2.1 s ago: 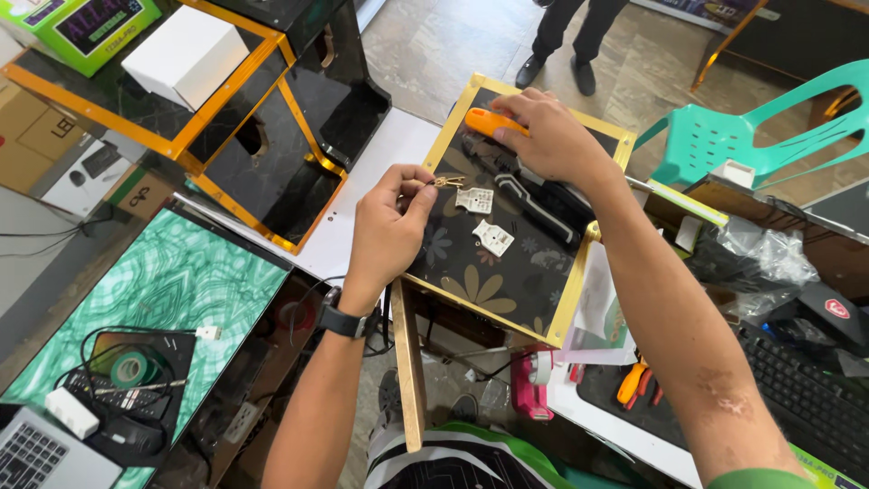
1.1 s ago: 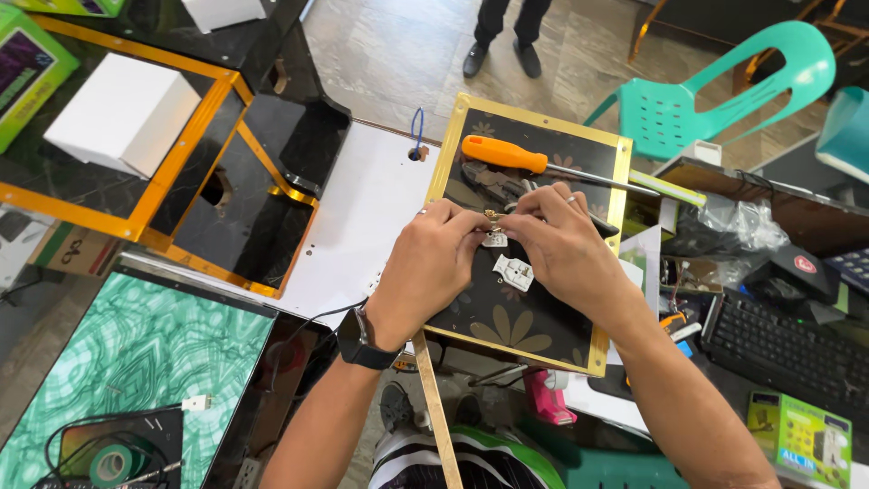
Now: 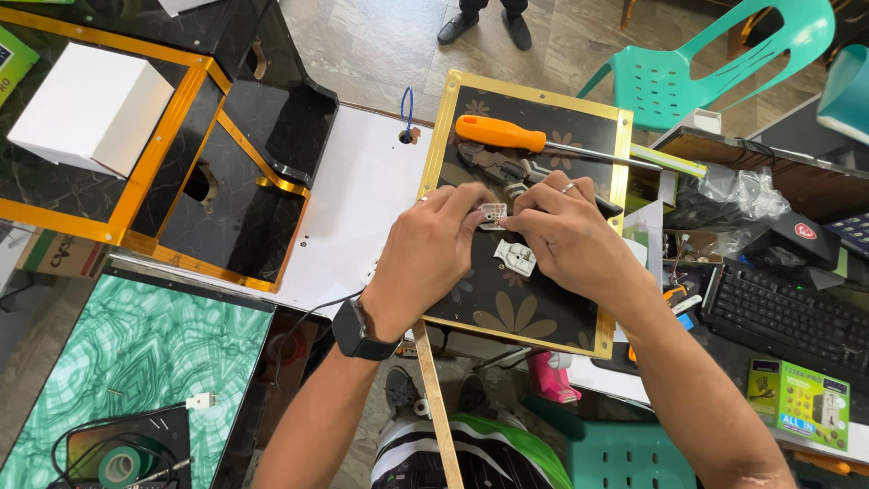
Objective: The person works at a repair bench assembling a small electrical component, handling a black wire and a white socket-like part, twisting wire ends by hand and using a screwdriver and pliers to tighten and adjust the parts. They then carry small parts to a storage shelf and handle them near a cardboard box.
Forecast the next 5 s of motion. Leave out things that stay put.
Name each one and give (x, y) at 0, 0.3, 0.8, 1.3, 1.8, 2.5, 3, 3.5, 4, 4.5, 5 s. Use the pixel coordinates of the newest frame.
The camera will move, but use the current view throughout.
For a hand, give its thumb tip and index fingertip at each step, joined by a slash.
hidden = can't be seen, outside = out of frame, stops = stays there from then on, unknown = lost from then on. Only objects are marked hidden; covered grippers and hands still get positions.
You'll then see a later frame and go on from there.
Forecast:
left hand: (478, 215)/(480, 202) (481, 211)/(480, 207) (482, 212)/(487, 203) (487, 231)/(487, 206) (481, 233)/(485, 208) (481, 232)/(480, 223) (479, 231)/(477, 218) stops
right hand: (523, 230)/(507, 230) (516, 232)/(509, 220) (517, 213)/(503, 202) (518, 216)/(504, 203) (518, 221)/(500, 209) (526, 168)/(515, 124) (487, 158)/(486, 146) (511, 232)/(504, 220) (512, 227)/(496, 218) (516, 223)/(496, 220) (517, 236)/(498, 225)

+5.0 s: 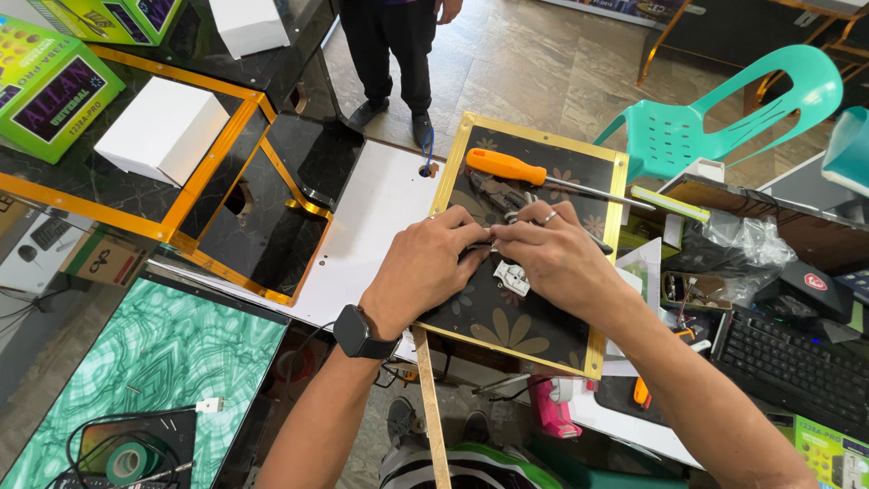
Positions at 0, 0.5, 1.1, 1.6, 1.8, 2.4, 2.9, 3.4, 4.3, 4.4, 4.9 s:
left hand: (484, 252)/(483, 239) (483, 252)/(479, 242) (436, 259)/(450, 250) (458, 264)/(467, 257) (458, 254)/(473, 242) (463, 272)/(469, 246) (465, 262)/(469, 257) (474, 264)/(472, 258) (470, 266)/(471, 265) (472, 266)/(473, 265) (471, 257)/(470, 253)
right hand: (517, 260)/(501, 248) (517, 256)/(495, 248) (511, 249)/(492, 247) (508, 250)/(492, 248) (511, 245)/(491, 242) (505, 245)/(489, 237) (500, 243)/(488, 235) (500, 242)/(491, 239) (421, 160)/(399, 99) (469, 189)/(460, 176) (496, 242)/(495, 234)

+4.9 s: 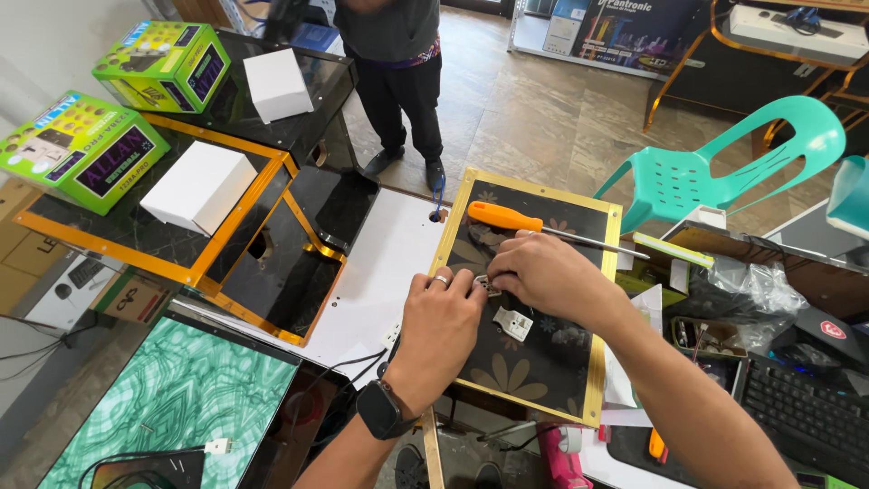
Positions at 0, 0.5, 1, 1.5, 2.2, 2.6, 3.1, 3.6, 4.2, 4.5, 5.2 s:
white plug housing base half: (486, 285) (486, 284) (488, 284) (488, 284) (484, 288) (483, 289) (484, 289) (486, 288) (489, 278) (481, 264) (483, 277)
white plug housing cover half: (513, 323) (513, 323) (512, 319) (510, 310) (485, 282) (483, 284) (484, 285) (486, 285) (488, 275) (479, 262) (482, 275)
black cord with brass prongs: (482, 284) (482, 282) (483, 285) (483, 285) (466, 286) (457, 288) (473, 291) (475, 290) (393, 395) (395, 378) (389, 397)
left hand: (473, 302)/(473, 298) (472, 301)/(475, 295) (475, 293)/(473, 289) (473, 296)/(474, 289) (471, 297)/(470, 290) (469, 297)/(462, 275) (469, 293)/(472, 289) (478, 290)/(469, 288) (476, 282)/(479, 273) (472, 271)/(469, 259) (479, 281)/(473, 274)
right hand: (497, 288)/(496, 280) (498, 284)/(493, 275) (512, 345)/(512, 305) (525, 304)/(506, 295) (498, 297)/(490, 269) (496, 300)/(489, 280) (501, 298)/(491, 290) (498, 303)/(492, 290) (499, 286)/(490, 270) (517, 265)/(514, 252) (503, 293)/(499, 291)

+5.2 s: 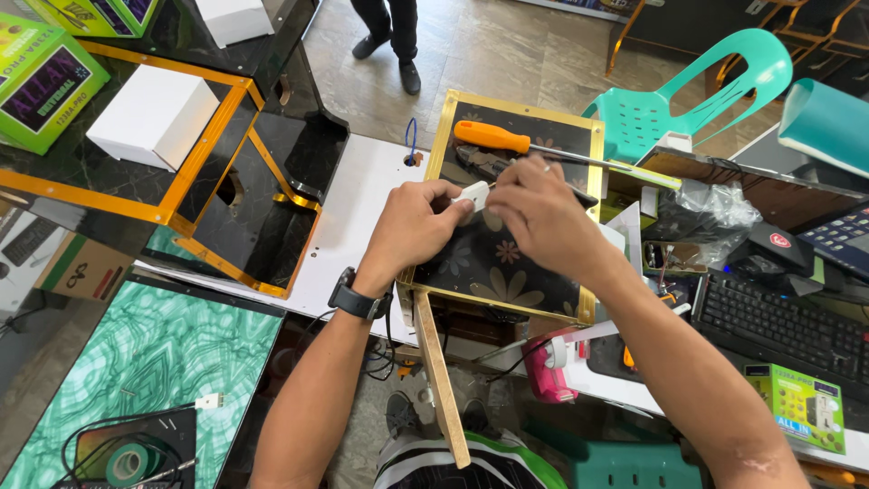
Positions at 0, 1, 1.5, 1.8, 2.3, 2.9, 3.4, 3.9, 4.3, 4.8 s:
white plug housing base half: (474, 198) (481, 208) (481, 205) (479, 203) (476, 202) (478, 199) (479, 199) (477, 194) (483, 213) (478, 219)
white plug housing cover half: (474, 194) (481, 204) (481, 202) (478, 200) (476, 200) (478, 196) (479, 196) (477, 190) (483, 210) (478, 215)
black cord with brass prongs: (388, 323) (384, 338) (386, 334) (387, 332) (386, 329) (385, 326) (386, 327) (394, 330) (391, 310) (389, 302)
left hand: (470, 203)/(462, 199) (474, 211)/(470, 203) (475, 207)/(471, 201) (479, 207)/(472, 197) (474, 202)/(471, 196) (477, 206)/(472, 193) (477, 203)/(471, 194) (476, 206)/(469, 181) (462, 220)/(473, 205) (456, 221)/(473, 218)
right hand: (495, 212)/(492, 210) (487, 206)/(485, 193) (490, 202)/(486, 194) (486, 208)/(487, 196) (487, 202)/(484, 192) (486, 200)/(479, 185) (489, 198)/(480, 187) (492, 205)/(477, 182) (512, 206)/(494, 199) (501, 195)/(500, 186)

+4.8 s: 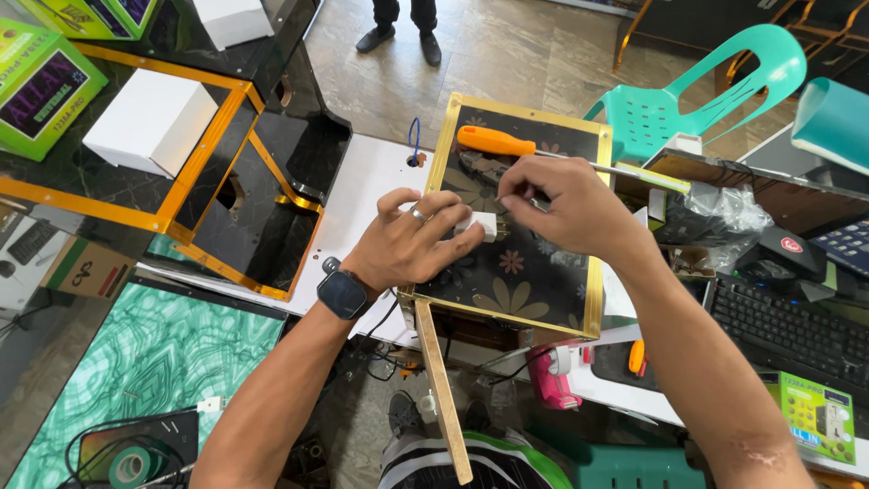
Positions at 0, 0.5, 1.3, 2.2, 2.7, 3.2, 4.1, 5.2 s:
orange-handled screwdriver: (535, 151) (535, 151) (535, 151) (535, 151) (535, 151) (535, 151) (574, 48) (528, 91)
right hand: (505, 203)/(503, 194) (484, 214)/(481, 210) (489, 219)/(481, 213) (488, 226)/(479, 213) (486, 220)/(484, 219) (508, 168)/(505, 155) (554, 99)/(542, 95) (484, 146)/(499, 129)

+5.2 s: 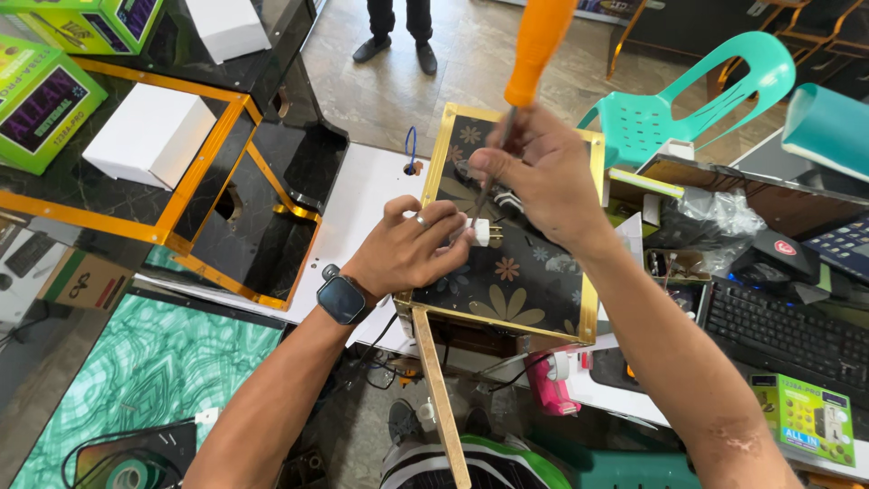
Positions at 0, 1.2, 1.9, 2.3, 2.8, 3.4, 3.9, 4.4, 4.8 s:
orange-handled screwdriver: (517, 103) (507, 92) (590, 92) (616, 77) (528, 136) (532, 146) (519, 151) (517, 146) (525, 98)
white plug housing base half: (478, 234) (479, 234) (476, 230) (472, 226) (461, 242) (462, 244) (463, 243) (461, 238) (420, 210)
white plug housing cover half: (478, 231) (479, 231) (476, 227) (472, 223) (461, 239) (462, 241) (463, 241) (461, 235) (420, 206)
black cord with brass prongs: (391, 322) (393, 307) (393, 313) (384, 307) (386, 323) (388, 317) (387, 316) (437, 239) (393, 324)
left hand: (451, 232)/(462, 236) (456, 235)/(467, 232) (455, 233)/(464, 231) (447, 241)/(470, 228) (453, 254)/(450, 227) (453, 251)/(449, 232) (452, 252)/(451, 231) (455, 251)/(441, 239) (427, 228)/(414, 188)
right hand: (478, 155)/(492, 138) (486, 171)/(479, 159) (510, 150)/(520, 137) (656, 45)/(626, 30) (534, 125)/(522, 113) (520, 175)/(531, 124) (502, 174)/(491, 164) (489, 164)/(500, 151) (528, 112)/(525, 113)

